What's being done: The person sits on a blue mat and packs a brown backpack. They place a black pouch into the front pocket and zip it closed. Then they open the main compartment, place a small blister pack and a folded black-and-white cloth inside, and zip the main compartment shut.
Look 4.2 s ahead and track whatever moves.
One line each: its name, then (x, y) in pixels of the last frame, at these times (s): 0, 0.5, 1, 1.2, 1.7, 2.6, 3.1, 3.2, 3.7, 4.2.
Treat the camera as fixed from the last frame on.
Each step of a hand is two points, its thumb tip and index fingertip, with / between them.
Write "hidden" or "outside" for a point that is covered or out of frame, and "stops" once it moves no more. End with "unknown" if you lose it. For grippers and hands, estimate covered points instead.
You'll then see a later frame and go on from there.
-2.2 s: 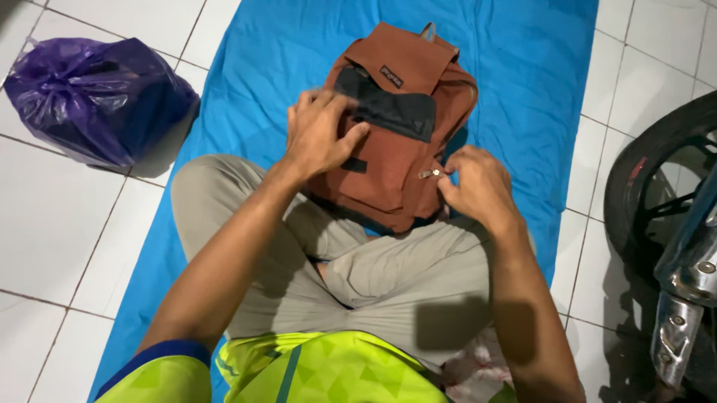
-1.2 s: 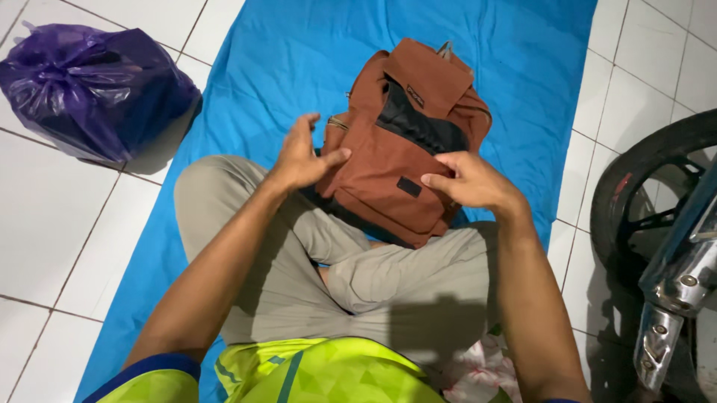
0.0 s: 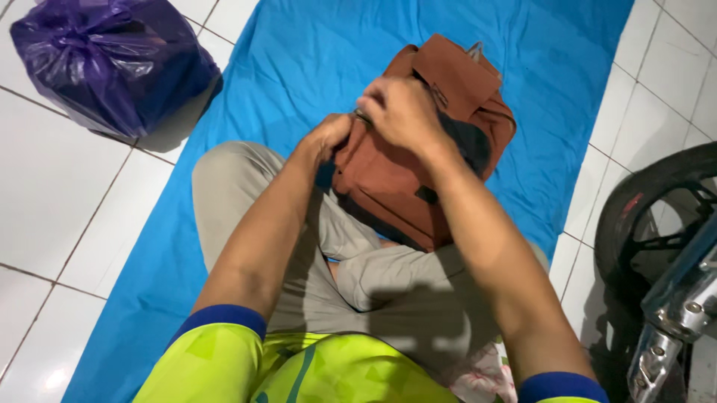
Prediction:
left hand: (355, 115)/(364, 130) (364, 130)/(364, 135) (350, 115)/(350, 126) (353, 105)/(352, 113) (376, 110)/(365, 116) (351, 126)/(359, 119) (413, 99)/(379, 112) (417, 101)/(387, 105) (418, 166)/(427, 155) (425, 223)/(438, 169)
right hand: (362, 103)/(367, 99) (391, 114)/(395, 114) (384, 128)/(381, 123) (372, 132)/(382, 121) (374, 123)/(373, 109) (392, 143)/(389, 139) (494, 132)/(489, 139) (483, 138)/(487, 135) (492, 127)/(489, 120) (468, 118)/(473, 108)

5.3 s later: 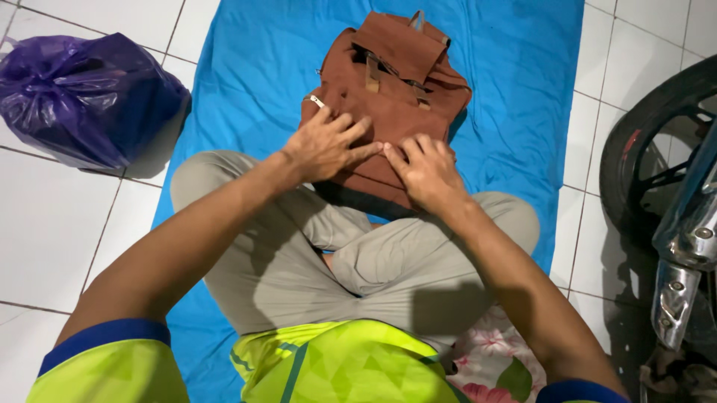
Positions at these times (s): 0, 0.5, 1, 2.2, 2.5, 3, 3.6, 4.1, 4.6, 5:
brown backpack: (384, 118) (385, 121) (355, 167) (421, 7) (394, 56) (405, 59) outside (353, 4) (348, 2) outside
left hand: (350, 154)/(379, 142) (364, 142)/(383, 138) (324, 64)/(326, 53) outside outside outside outside outside outside outside
right hand: (402, 168)/(386, 145) (415, 157)/(401, 150) (415, 120)/(429, 94) outside outside outside outside outside outside outside

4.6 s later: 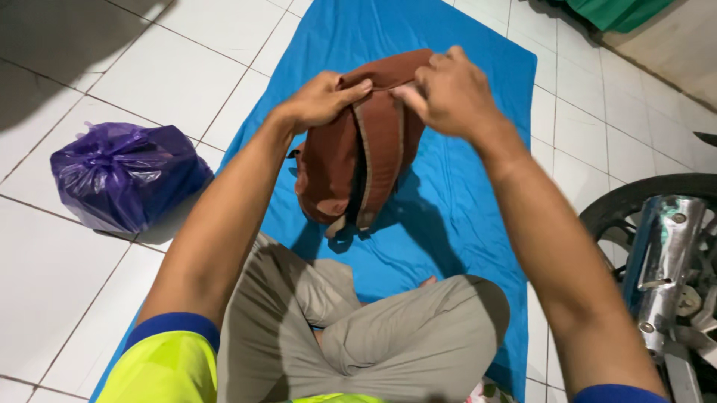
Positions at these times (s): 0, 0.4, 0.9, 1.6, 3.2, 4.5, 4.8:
brown backpack: (358, 140) (403, 85) (387, 118) (391, 123) (405, 120) (404, 155) (391, 151)
left hand: (373, 88)/(368, 101) (370, 105)/(347, 82) (308, 147)/(292, 145) (462, 310)/(474, 298) (367, 98)/(341, 41) (436, 188)/(421, 178) (297, 119)/(297, 132)
right hand: (403, 92)/(421, 88) (441, 8)/(451, 27) outside/(466, 19) (465, 8)/(467, 32) outside (459, 134)/(486, 107) (440, 108)/(451, 69)

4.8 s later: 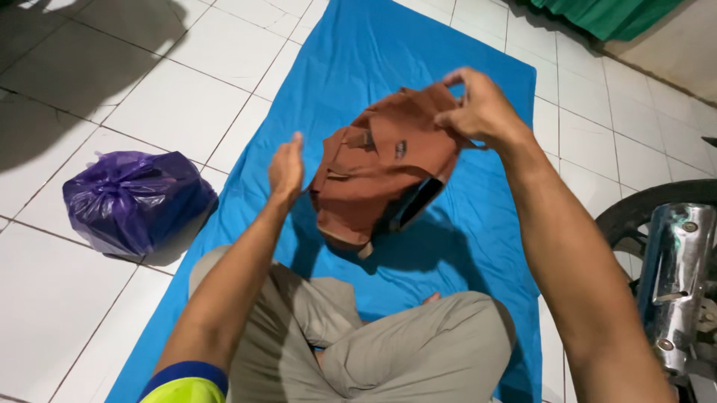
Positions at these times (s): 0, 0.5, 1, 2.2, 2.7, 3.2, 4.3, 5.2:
brown backpack: (387, 168) (388, 165) (387, 172) (402, 155) (394, 164) stops
left hand: (300, 135)/(301, 147) (382, 182)/(367, 115) (391, 155)/(370, 105) (385, 189)/(377, 158) (379, 194)/(373, 169) (421, 143)/(389, 92) (396, 140)/(443, 119) (391, 139)/(434, 120)
right hand: (436, 122)/(447, 83) (440, 102)/(438, 63) (414, 169)/(442, 137) (399, 194)/(412, 176) (402, 195)/(411, 183) (491, 167)/(505, 133) (597, 211)/(546, 162) (542, 179)/(491, 141)

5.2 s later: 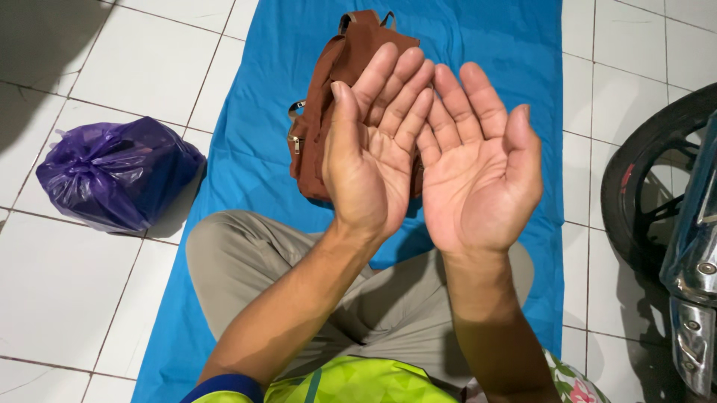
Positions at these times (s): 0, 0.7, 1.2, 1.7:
left hand: (333, 87)/(392, 48) (326, 92)/(338, 113) (341, 156)/(317, 130) (333, 150)/(316, 144)
right hand: (532, 113)/(468, 66) (482, 103)/(466, 136) (394, 165)/(425, 147) (399, 169)/(412, 172)

